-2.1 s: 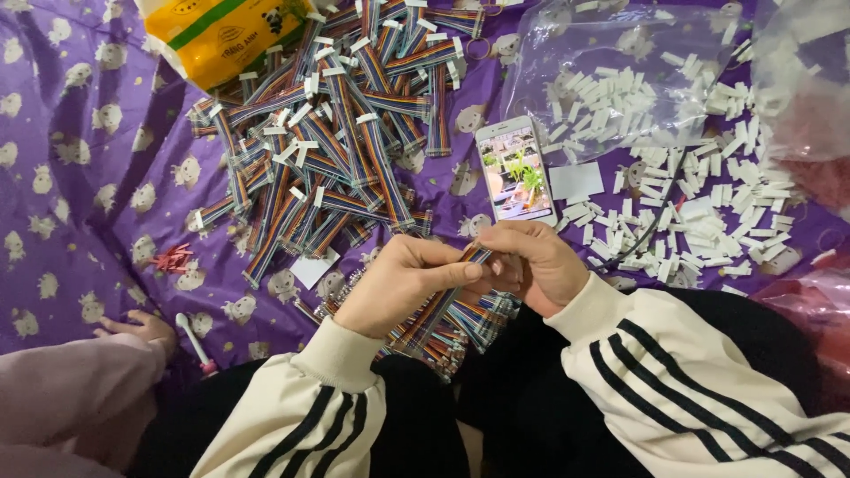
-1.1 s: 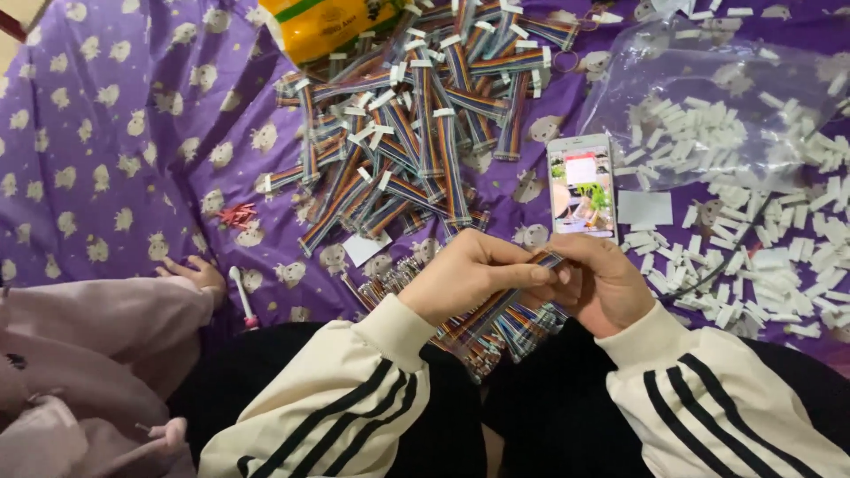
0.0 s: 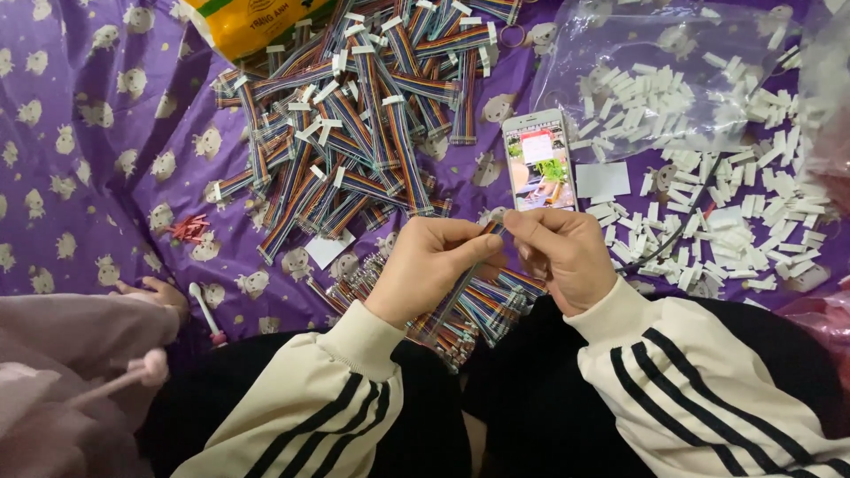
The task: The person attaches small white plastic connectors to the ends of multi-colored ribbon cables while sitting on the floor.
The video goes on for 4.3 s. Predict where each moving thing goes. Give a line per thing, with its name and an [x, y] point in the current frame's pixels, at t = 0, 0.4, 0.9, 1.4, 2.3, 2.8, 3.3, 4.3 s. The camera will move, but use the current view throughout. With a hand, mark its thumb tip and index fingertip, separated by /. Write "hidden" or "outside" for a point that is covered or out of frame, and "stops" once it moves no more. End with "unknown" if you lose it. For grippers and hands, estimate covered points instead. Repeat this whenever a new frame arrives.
multi-colored ribbon cable: [460, 281] [455, 274] [461, 283] [456, 287] [449, 272] [446, 269] [444, 273] [441, 278]
small white plastic connector: hidden hidden hidden hidden [520, 261] [515, 266] [514, 273] [491, 246]
left hand: [496, 242]/[502, 246] [487, 233]/[496, 237] [494, 247]/[504, 255] [500, 245]/[506, 251] [495, 253]/[500, 252] [488, 252]/[494, 256] [489, 260]/[495, 263] [488, 260]/[494, 263]
right hand: [513, 212]/[508, 228] [516, 217]/[507, 226] [516, 210]/[493, 223] [510, 215]/[501, 225] [497, 234]/[484, 215] [494, 243]/[478, 232] [495, 259]/[482, 243] [499, 257]/[485, 243]

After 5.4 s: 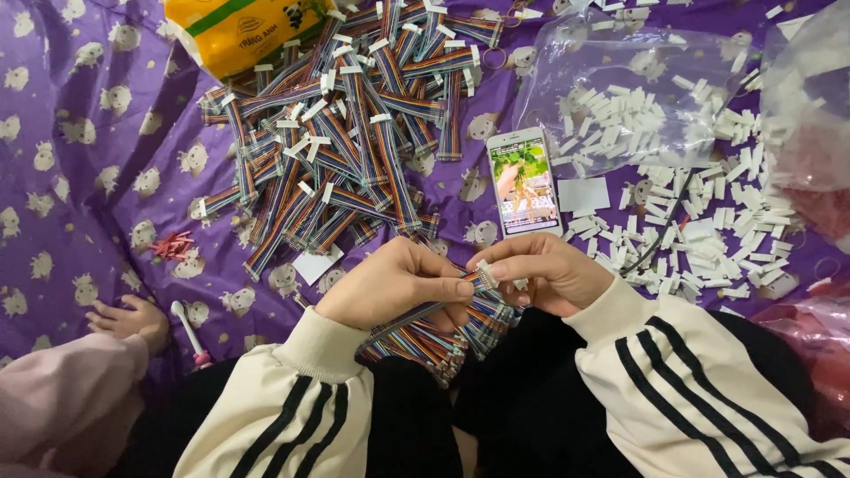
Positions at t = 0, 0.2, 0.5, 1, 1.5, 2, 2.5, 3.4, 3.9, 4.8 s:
multi-colored ribbon cable: [422, 309] [421, 308] [420, 309] [419, 308] [421, 306] [424, 304] [425, 297] [433, 282] stops
left hand: [468, 294]/[468, 302] [467, 292]/[468, 302] [465, 291]/[466, 304] [463, 295]/[464, 302] [460, 294]/[464, 302] [462, 294]/[467, 301] [467, 285]/[472, 292] [445, 255]/[451, 265] [459, 264]/[466, 268] [455, 282]/[462, 295]
right hand: [497, 271]/[478, 261] [495, 272]/[477, 262] [494, 274]/[475, 260] [486, 272]/[473, 259] [481, 278]/[473, 268] [482, 276]/[474, 264] [473, 275]/[471, 263] [477, 268]/[473, 260] [478, 265]/[476, 257] [475, 276]/[475, 266]

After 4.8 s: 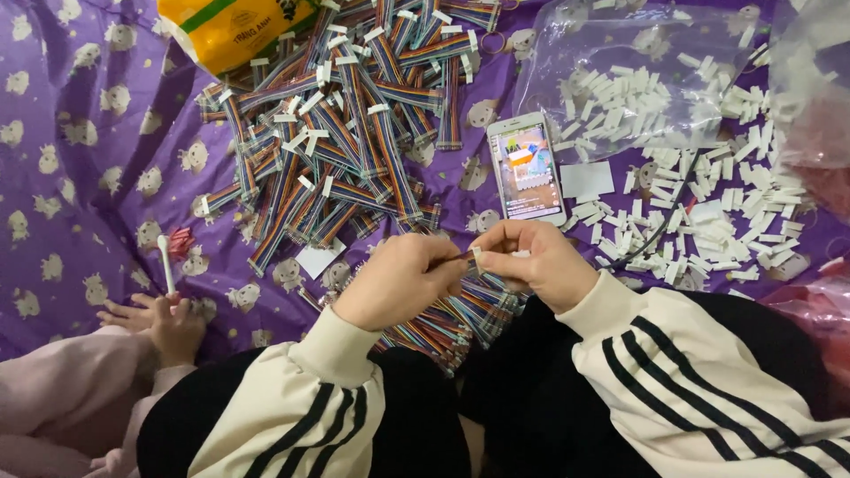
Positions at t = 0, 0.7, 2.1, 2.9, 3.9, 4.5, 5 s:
multi-colored ribbon cable: [425, 271] [428, 262] [381, 126] stops
small white plastic connector: [478, 258] [479, 245] [329, 93] stops
multi-colored ribbon cable: hidden hidden hidden [486, 216] [464, 165] [439, 181] [435, 188]
left hand: [456, 268]/[463, 282] [453, 261]/[458, 261] [390, 183]/[366, 152] [480, 290]/[487, 277] [493, 229]/[502, 230] [462, 201]/[475, 211] [446, 182]/[462, 184]
right hand: [476, 261]/[477, 251] [479, 250]/[479, 240] [516, 271]/[527, 267] [531, 202]/[532, 199] [493, 236]/[480, 238] [481, 259]/[481, 263] [475, 257]/[484, 266]

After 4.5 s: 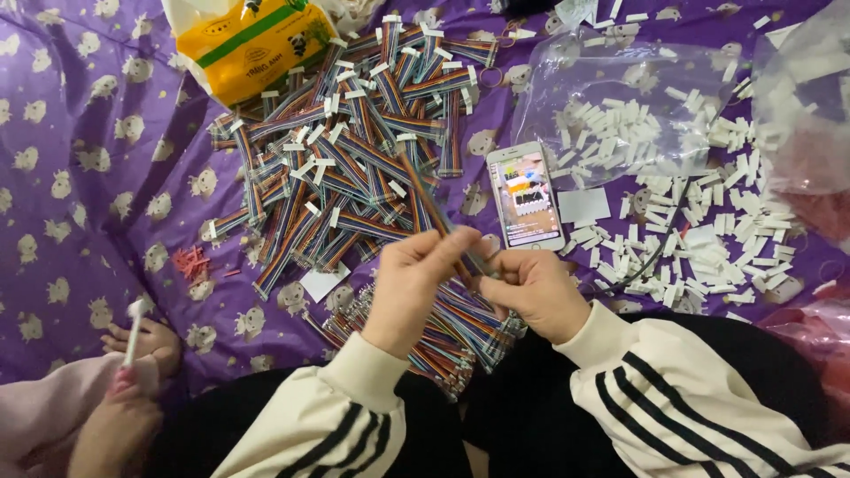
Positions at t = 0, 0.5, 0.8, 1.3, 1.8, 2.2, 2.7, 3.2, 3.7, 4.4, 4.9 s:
multi-colored ribbon cable: [436, 215] [432, 222] [417, 252] [448, 322] [457, 324] [455, 317] [458, 322] [456, 324] [442, 290] stops
small white plastic connector: hidden hidden hidden hidden hidden hidden hidden hidden [496, 267] [486, 243] [482, 239]
left hand: [458, 235]/[470, 244] [442, 218]/[458, 219] [388, 196]/[406, 192] [487, 286]/[492, 296] [492, 282]/[498, 295] [486, 278]/[490, 284] [490, 284]/[492, 290] [492, 282]/[491, 294] [474, 254]/[482, 254] [475, 268]/[485, 266] [467, 265]/[480, 261]
right hand: [476, 288]/[477, 292] [471, 286]/[479, 295] [458, 322]/[466, 324] [481, 258]/[473, 262] [482, 256]/[478, 261] [493, 246]/[493, 273] [494, 243]/[508, 283] [469, 248]/[485, 284] [498, 271]/[478, 238] [498, 262]/[481, 243] [500, 258]/[486, 243]

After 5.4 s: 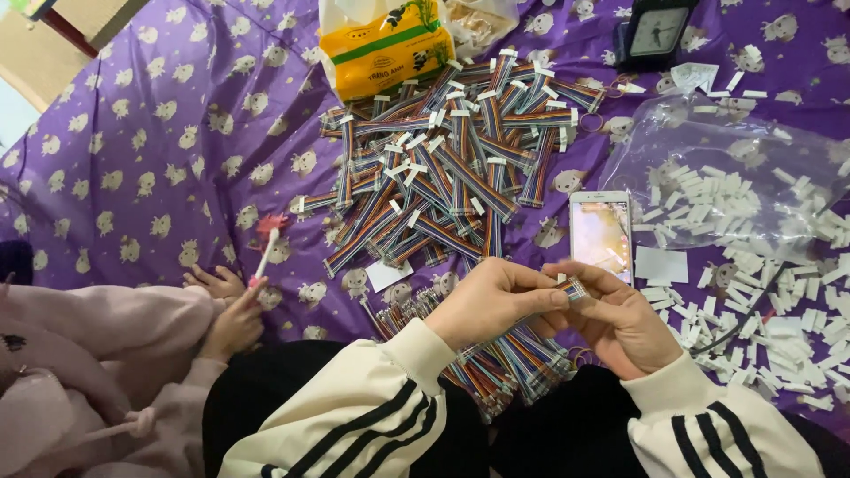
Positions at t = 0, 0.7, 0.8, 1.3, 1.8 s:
small white plastic connector: [563, 278] [570, 298] [571, 300] [573, 299] [594, 293]
left hand: [561, 301]/[569, 300] [564, 322]/[569, 327] [563, 325]/[566, 327] [566, 322]/[570, 327] [559, 294]/[565, 294]
right hand: [575, 297]/[564, 266] [586, 307]/[565, 296] [586, 309]/[566, 298] [589, 310]/[570, 299] [599, 272]/[572, 275]

